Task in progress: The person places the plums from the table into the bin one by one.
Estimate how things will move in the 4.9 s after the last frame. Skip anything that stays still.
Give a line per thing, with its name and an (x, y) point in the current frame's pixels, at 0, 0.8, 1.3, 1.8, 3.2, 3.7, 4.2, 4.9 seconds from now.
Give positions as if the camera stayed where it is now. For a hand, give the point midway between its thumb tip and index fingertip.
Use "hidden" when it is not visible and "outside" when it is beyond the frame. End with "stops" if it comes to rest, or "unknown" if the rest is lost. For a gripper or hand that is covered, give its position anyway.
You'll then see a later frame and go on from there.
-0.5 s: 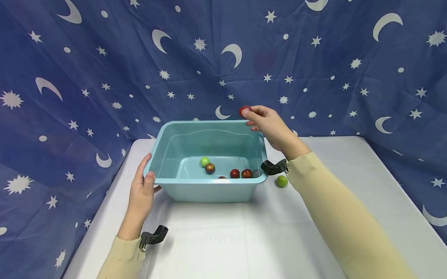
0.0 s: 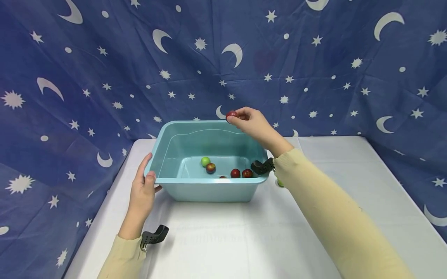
red plum: (231, 116) (220, 138) (224, 163) stops
right hand: (229, 119) (222, 140) (224, 134) (255, 124) (282, 174) stops

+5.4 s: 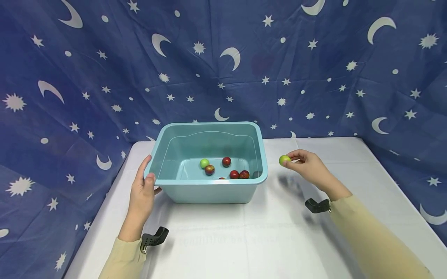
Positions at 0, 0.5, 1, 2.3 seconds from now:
green plum: (284, 160) (279, 132) (255, 118) (223, 137)
right hand: (283, 161) (278, 133) (253, 120) (223, 138)

